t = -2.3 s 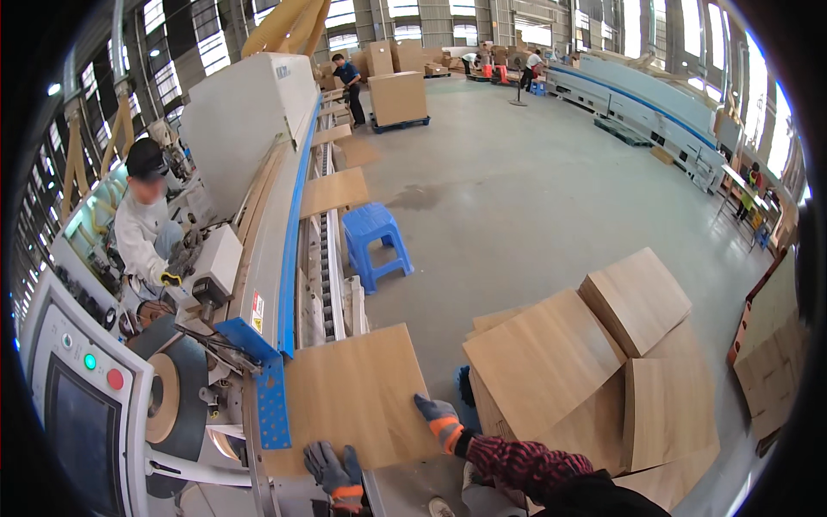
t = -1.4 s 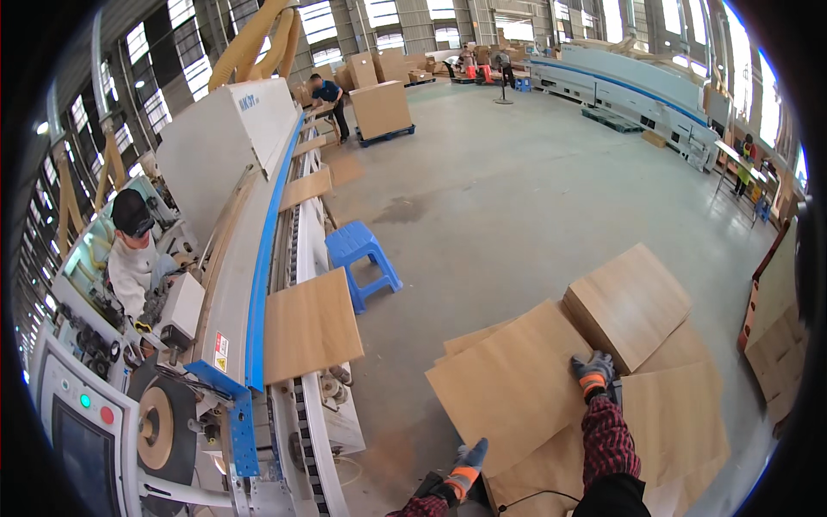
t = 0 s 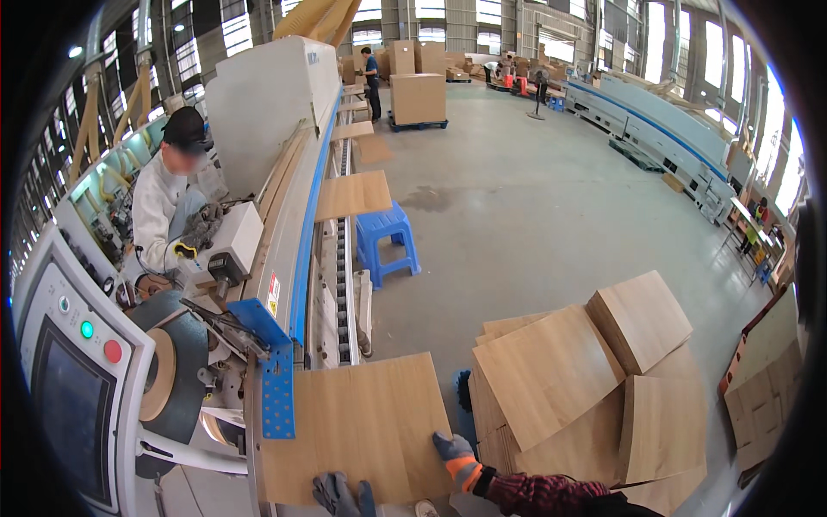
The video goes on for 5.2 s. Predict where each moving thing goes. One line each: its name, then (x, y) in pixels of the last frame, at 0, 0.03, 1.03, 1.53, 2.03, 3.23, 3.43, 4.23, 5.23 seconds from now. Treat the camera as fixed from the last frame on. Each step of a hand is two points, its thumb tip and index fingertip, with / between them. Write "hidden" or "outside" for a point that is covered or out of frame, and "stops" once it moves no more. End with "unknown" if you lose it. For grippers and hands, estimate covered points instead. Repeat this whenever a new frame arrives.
light wood-grain panel: (355, 430) (352, 428) (358, 128) stops
light wood-grain panel: (549, 374) (549, 374) (536, 373) (520, 392) (406, 470) (371, 350) (359, 139) stops
light wood-grain panel: hidden hidden hidden (547, 370) (547, 370) (547, 370) (547, 375) (475, 423) (342, 424)
left hand: (365, 490)/(339, 480) (364, 486)/(338, 476) (487, 425)/(475, 417) (467, 429)/(450, 434) outside/(325, 514) (340, 402)/(323, 396) (382, 389)/(364, 385) (417, 455)/(404, 461) (367, 464)/(342, 457)
right hand: (432, 434)/(442, 444) (432, 430)/(440, 440) (587, 355)/(609, 352) (575, 383)/(590, 387) (491, 459)/(496, 468) (462, 358)/(469, 356) (583, 361)/(605, 357) (544, 418)/(550, 432) (437, 418)/(437, 427)

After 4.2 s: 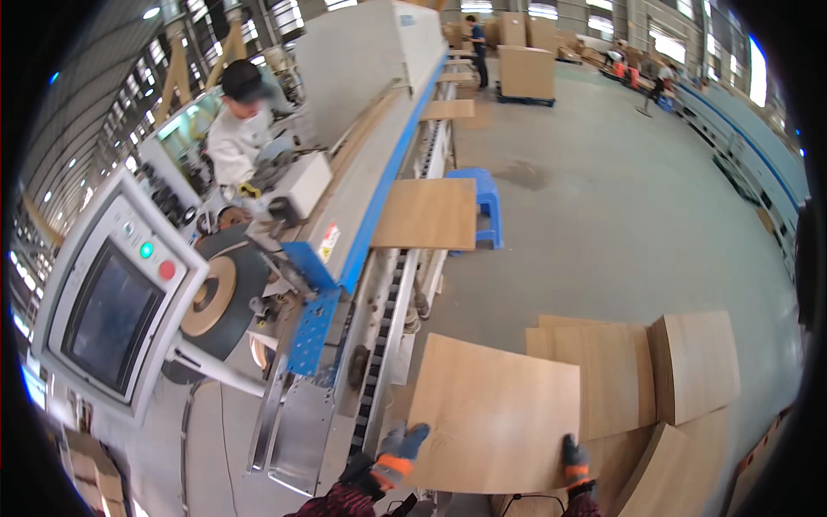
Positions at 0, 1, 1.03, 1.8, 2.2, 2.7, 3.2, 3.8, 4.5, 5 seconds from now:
light wood-grain panel: (492, 416) (373, 380) (374, 378) (452, 110) stops
light wood-grain panel: (597, 372) (597, 372) (597, 372) (570, 382) (570, 375) (427, 428) (350, 406) (394, 338) (434, 197) (434, 197)
light wood-grain panel: hidden hidden hidden hidden hidden (582, 381) (582, 381) (582, 381) (572, 383) (500, 410)
left hand: (423, 429)/(412, 430) (374, 422)/(355, 408) (375, 419)/(356, 405) (436, 372)/(423, 355) (509, 402)/(501, 407) (348, 456)/(333, 457) (373, 460)/(356, 446) (381, 384)/(364, 372) (514, 423)/(509, 430) (422, 431)/(423, 434)
right hand: (566, 434)/(567, 451) (460, 399)/(458, 408) (461, 396)/(459, 405) (633, 386)/(655, 389) (622, 398)/(634, 408) (513, 448)/(516, 462) (454, 435)/(459, 440) (457, 357)/(458, 373) (635, 387)/(649, 394) (563, 434)/(563, 436)

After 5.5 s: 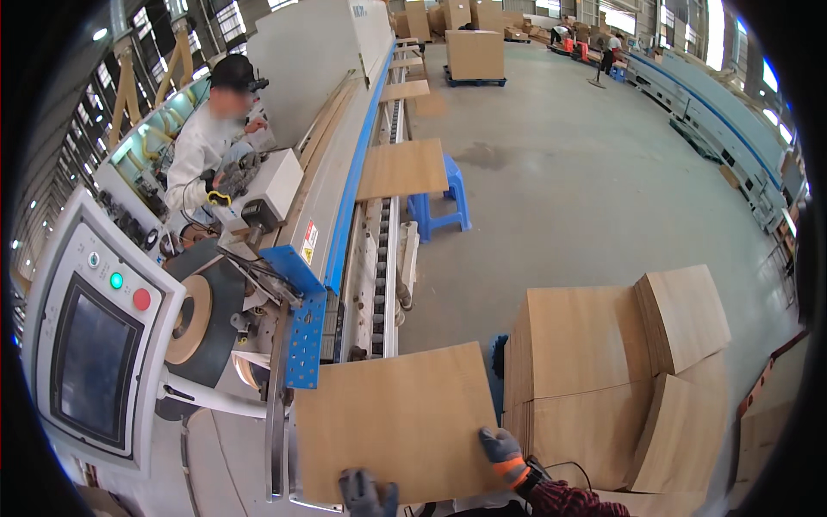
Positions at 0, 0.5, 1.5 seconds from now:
light wood-grain panel: (397, 424) (399, 379) (410, 263)
left hand: (387, 488)/(360, 476) (370, 437)/(350, 423) (438, 349)/(430, 333)
right hand: (481, 430)/(483, 441) (453, 392)/(460, 404) outside

